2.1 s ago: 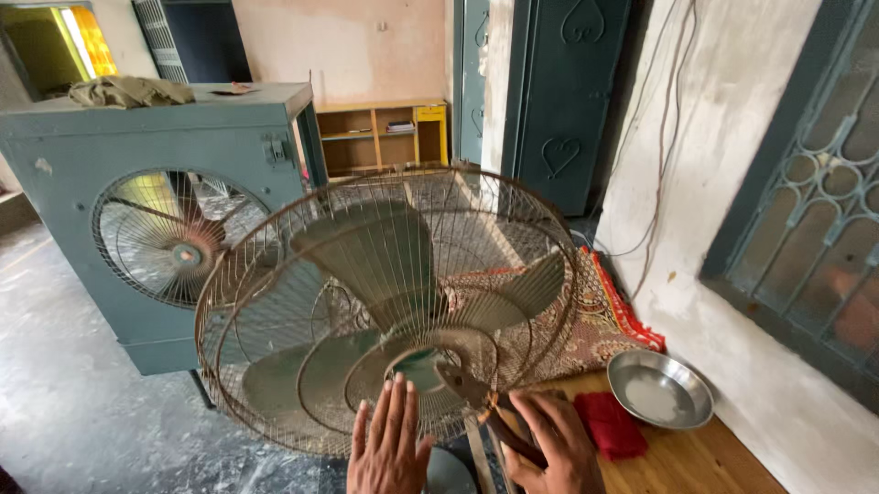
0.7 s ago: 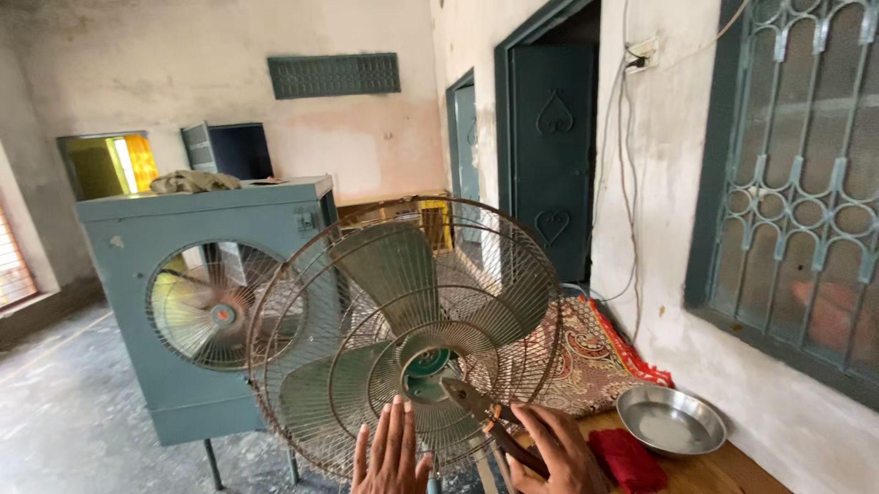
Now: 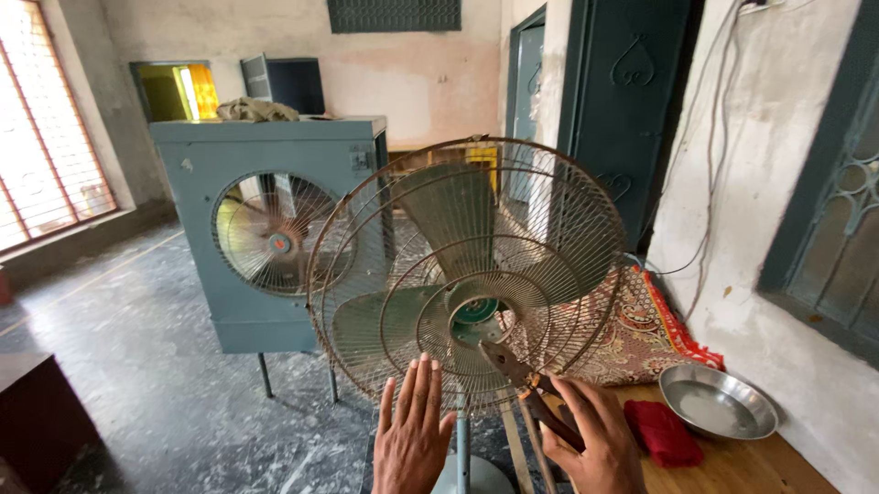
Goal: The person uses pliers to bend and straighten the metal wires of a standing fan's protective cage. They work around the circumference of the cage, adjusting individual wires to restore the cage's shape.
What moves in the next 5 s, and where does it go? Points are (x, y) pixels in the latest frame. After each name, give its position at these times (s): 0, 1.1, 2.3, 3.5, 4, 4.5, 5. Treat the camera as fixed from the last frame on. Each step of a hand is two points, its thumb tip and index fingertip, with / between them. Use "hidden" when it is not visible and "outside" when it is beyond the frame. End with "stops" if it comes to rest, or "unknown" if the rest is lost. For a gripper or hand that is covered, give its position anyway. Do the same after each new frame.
pliers with dark handles and orange collars: (530, 384) (526, 382) (560, 387) (532, 328) (535, 242) (518, 176) (511, 176)
left hand: (455, 415)/(435, 368) (457, 408)/(436, 358) (472, 404)/(450, 354) (461, 351)/(443, 303) (467, 280)/(445, 227) (449, 193)/(430, 148) (452, 185)/(436, 140)
right hand: (549, 432)/(561, 375) (543, 421)/(553, 372) (572, 432)/(590, 380) (548, 363)/(561, 313) (554, 278)/(565, 223) (536, 201)/(548, 165) (523, 202)/(542, 165)

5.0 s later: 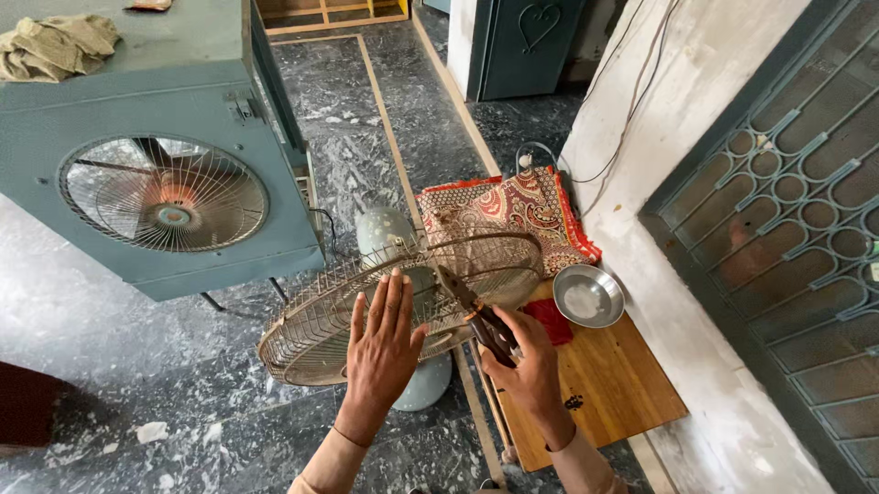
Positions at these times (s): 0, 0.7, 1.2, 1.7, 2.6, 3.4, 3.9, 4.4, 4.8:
left hand: (428, 325)/(406, 279) (430, 320)/(407, 276) (432, 312)/(407, 271) (429, 312)/(409, 272) (428, 296)/(405, 254) (446, 287)/(421, 244) (453, 289)/(427, 242) (449, 286)/(420, 237) (432, 289)/(402, 244)
right hand: (486, 348)/(498, 306) (493, 334)/(485, 308) (488, 335)/(471, 325) (485, 342)/(466, 319) (478, 321)/(470, 311) (490, 328)/(482, 314) (488, 327)/(478, 314) (488, 325)/(475, 308) (476, 321)/(466, 304)

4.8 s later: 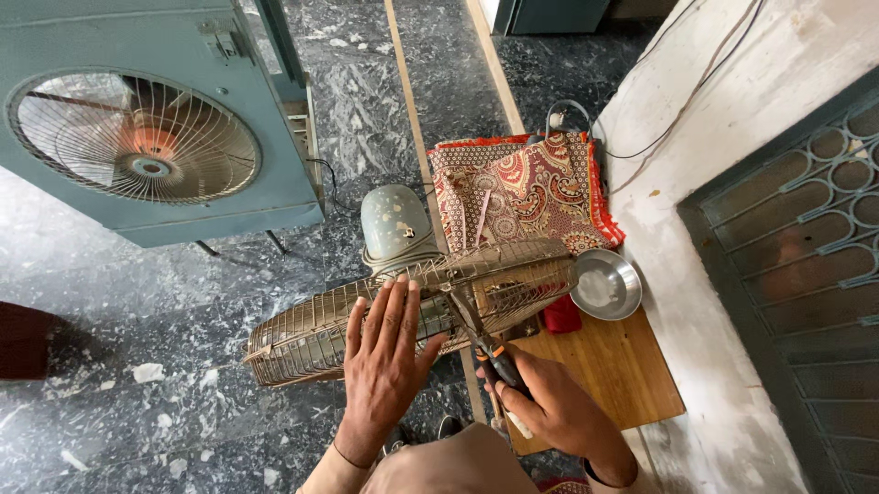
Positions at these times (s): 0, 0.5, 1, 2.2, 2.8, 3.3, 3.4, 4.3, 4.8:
pliers with dark handles and orange collars: (492, 353) (491, 354) (494, 349) (500, 346) (494, 349) (489, 353) (489, 356) (465, 360) (458, 358)
left hand: (444, 335)/(411, 283) (444, 335)/(410, 284) (443, 336)/(410, 283) (445, 335)/(412, 283) (443, 333)/(414, 285) (447, 336)/(416, 287) (447, 337)/(414, 288) (444, 341)/(392, 288) (438, 340)/(394, 286)
right hand: (496, 383)/(484, 356) (499, 387)/(487, 363) (501, 385)/(490, 339) (513, 393)/(484, 356) (499, 382)/(480, 369) (488, 390)/(483, 381) (483, 391)/(482, 382) (465, 397)/(482, 349) (456, 396)/(478, 349)

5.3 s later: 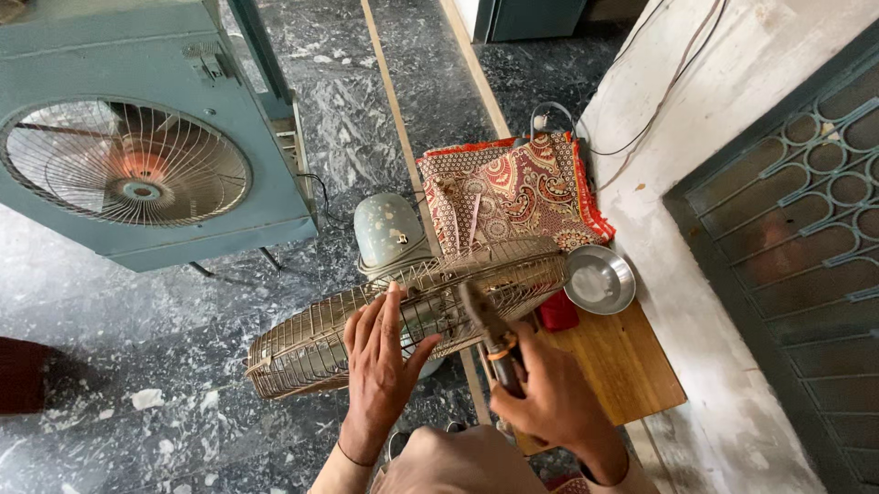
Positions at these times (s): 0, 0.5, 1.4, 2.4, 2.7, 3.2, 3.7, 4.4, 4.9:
pliers with dark handles and orange collars: (500, 349) (512, 333) (556, 320) (580, 317) (573, 320) (576, 316) (579, 314) (580, 306) (581, 305)
left hand: (441, 340)/(390, 286) (442, 338)/(393, 286) (529, 314)/(519, 253) (518, 288)/(533, 249) (522, 284)/(534, 246) (530, 281)/(544, 242) stops
right hand: (493, 385)/(501, 343) (507, 373)/(509, 342) (555, 356)/(549, 315) (580, 341)/(563, 320) (580, 339)/(553, 313) (588, 333)/(552, 317) (588, 337)/(552, 314) (593, 327)/(555, 312) (594, 319)/(565, 315)

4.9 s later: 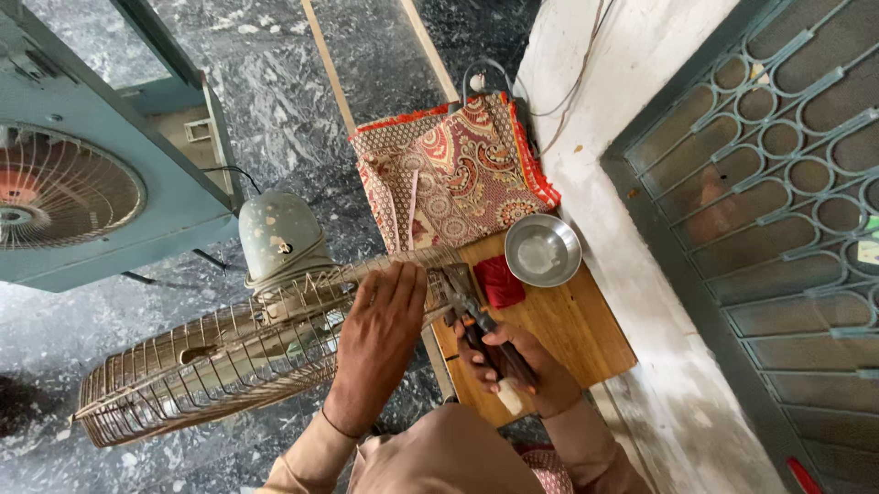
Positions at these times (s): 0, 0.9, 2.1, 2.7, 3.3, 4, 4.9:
pliers with dark handles and orange collars: (477, 321) (478, 315) (483, 311) (478, 312) (476, 312) (493, 314) (499, 330)
left hand: (400, 306)/(414, 264) (393, 304)/(413, 253) (393, 307)/(410, 260) (396, 305)/(408, 263) (397, 303)/(409, 263) (395, 300)/(406, 262) (429, 313)/(430, 245)
right hand: (489, 338)/(461, 333) (489, 332)/(461, 327) (481, 334)/(471, 324) (476, 336)/(472, 327) (474, 338)/(486, 332) (494, 337)/(473, 299) (499, 352)/(483, 336)

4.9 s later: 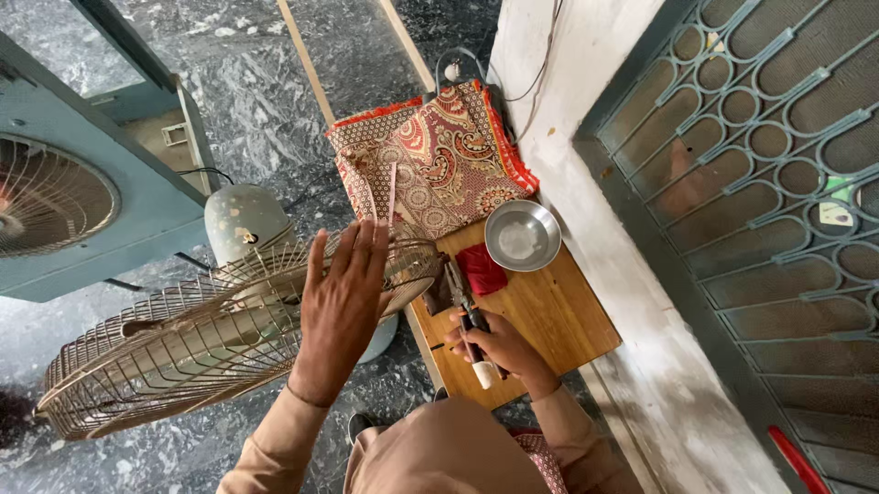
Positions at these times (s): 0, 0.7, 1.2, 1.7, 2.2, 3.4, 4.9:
pliers with dark handles and orange collars: (468, 312) (469, 318) (469, 316) (465, 324) (460, 333) (453, 356) (441, 367)
left hand: (388, 293)/(380, 224) (417, 257)/(412, 238) (422, 271)/(417, 244) (421, 286)/(428, 251) (408, 298)/(416, 266) (411, 373)/(429, 338) (414, 378)/(429, 358)
right hand: (468, 333)/(454, 319) (471, 337)/(460, 323) (464, 332)/(460, 330) (458, 342)/(460, 340) (458, 347)/(452, 343) (459, 377)/(446, 362) (446, 386)/(431, 372)

